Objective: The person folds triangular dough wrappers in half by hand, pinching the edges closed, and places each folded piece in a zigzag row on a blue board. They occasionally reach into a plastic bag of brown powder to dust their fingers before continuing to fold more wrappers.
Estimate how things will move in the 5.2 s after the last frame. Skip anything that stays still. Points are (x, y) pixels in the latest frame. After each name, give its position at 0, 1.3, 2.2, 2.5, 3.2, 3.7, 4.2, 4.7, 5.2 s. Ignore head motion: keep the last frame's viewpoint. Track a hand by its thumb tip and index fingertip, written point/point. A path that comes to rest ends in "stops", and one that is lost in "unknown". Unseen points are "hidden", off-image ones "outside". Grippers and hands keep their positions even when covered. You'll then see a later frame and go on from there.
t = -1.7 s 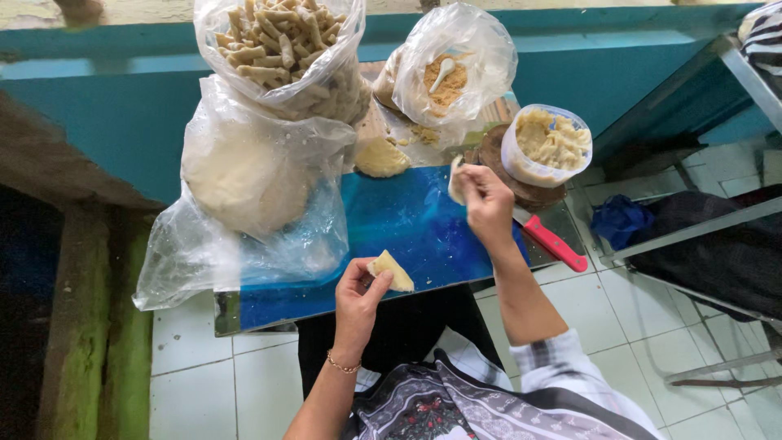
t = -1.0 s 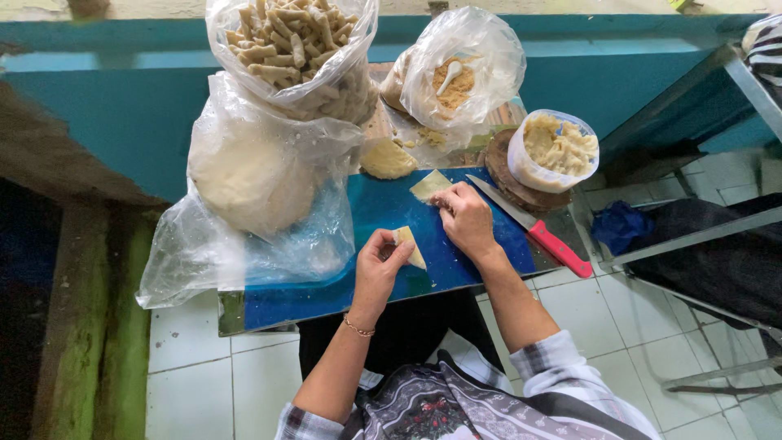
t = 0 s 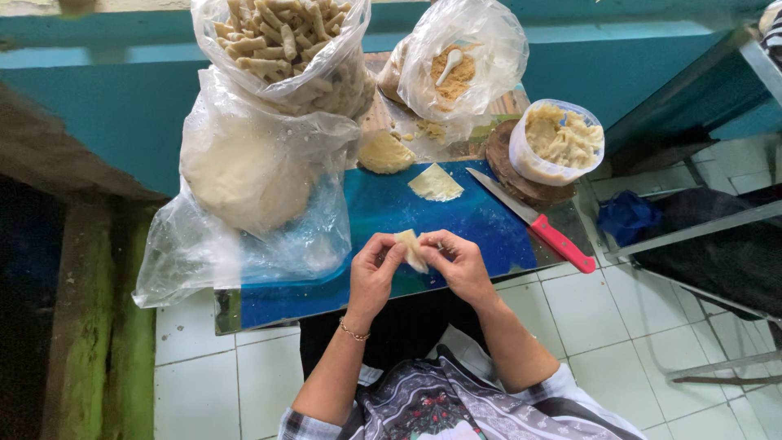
triangular dough wrapper: (417, 254) (430, 200) (437, 201) stops
triangular dough wrapper: hidden hidden (410, 254) (428, 246) (436, 216) (439, 211) (425, 222) (435, 222) (435, 222)
triangular dough wrapper: (407, 246) (394, 251) (401, 248) (393, 253) (396, 256) (398, 258) (401, 260) (421, 257) (461, 281)
left hand: (402, 246)/(405, 246) (387, 247)/(390, 248) (405, 251)/(404, 249) (388, 247)/(391, 248) (394, 250)/(394, 251) (395, 251)/(395, 250) (396, 252)/(396, 251) (408, 250)/(407, 247) (456, 276)/(454, 271)
right hand: (425, 250)/(422, 245) (437, 216)/(431, 209) (414, 262)/(416, 245) (446, 238)/(442, 235) (435, 230)/(436, 223) (437, 223)/(439, 218) (434, 230)/(435, 225) (444, 233)/(434, 225) (463, 267)/(455, 256)

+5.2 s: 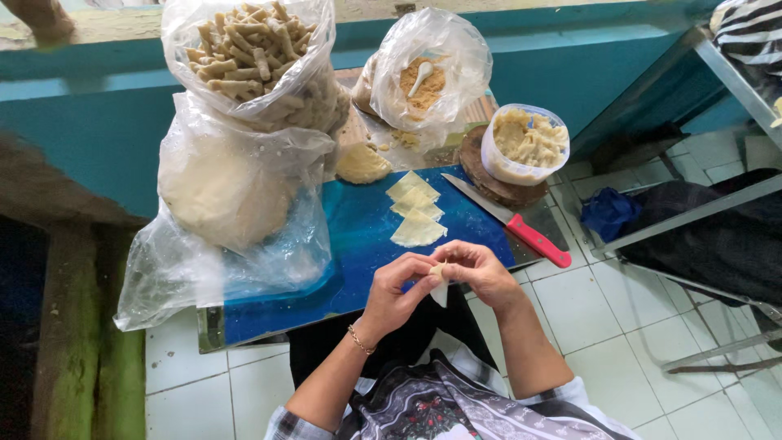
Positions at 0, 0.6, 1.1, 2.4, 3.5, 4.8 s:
triangular dough wrapper: (439, 282) (448, 268) (420, 246) stops
triangular dough wrapper: hidden hidden hidden (352, 161) (402, 206) (423, 254)
left hand: (437, 279)/(434, 274) (405, 248)/(401, 239) (397, 250)/(402, 239) (372, 212)/(367, 181) (391, 204)/(401, 198) (403, 267)/(406, 258)
right hand: (445, 270)/(437, 260) (449, 263)/(444, 259) (415, 234)/(411, 227) (363, 169)/(364, 160) (413, 225)/(405, 214) (417, 216)/(417, 209)

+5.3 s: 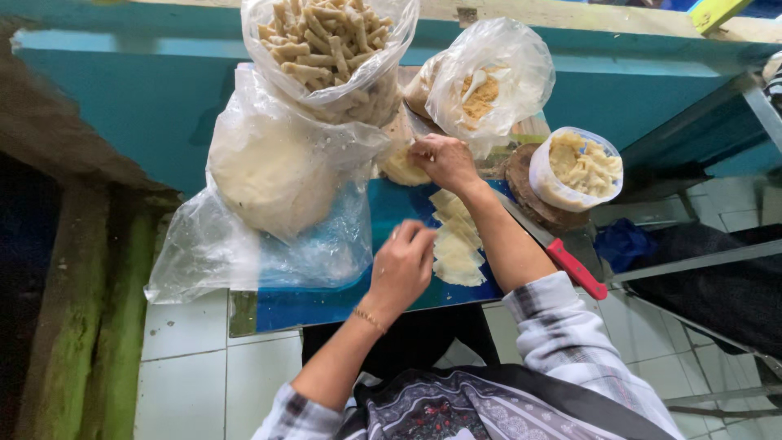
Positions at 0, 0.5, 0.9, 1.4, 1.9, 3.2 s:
triangular dough wrapper: (404, 165) (416, 153) (443, 188) (456, 280) (451, 282) (462, 286)
left hand: (429, 248)/(432, 240) (407, 199)/(406, 173) (426, 184)/(433, 190) (451, 279)/(455, 271) (445, 291)/(442, 267) (444, 279)/(443, 277)
right hand: (412, 160)/(413, 153) (430, 136)/(430, 134) (458, 185)/(460, 183) (463, 273)/(459, 259) (450, 278)/(461, 258) (562, 204)/(571, 187)

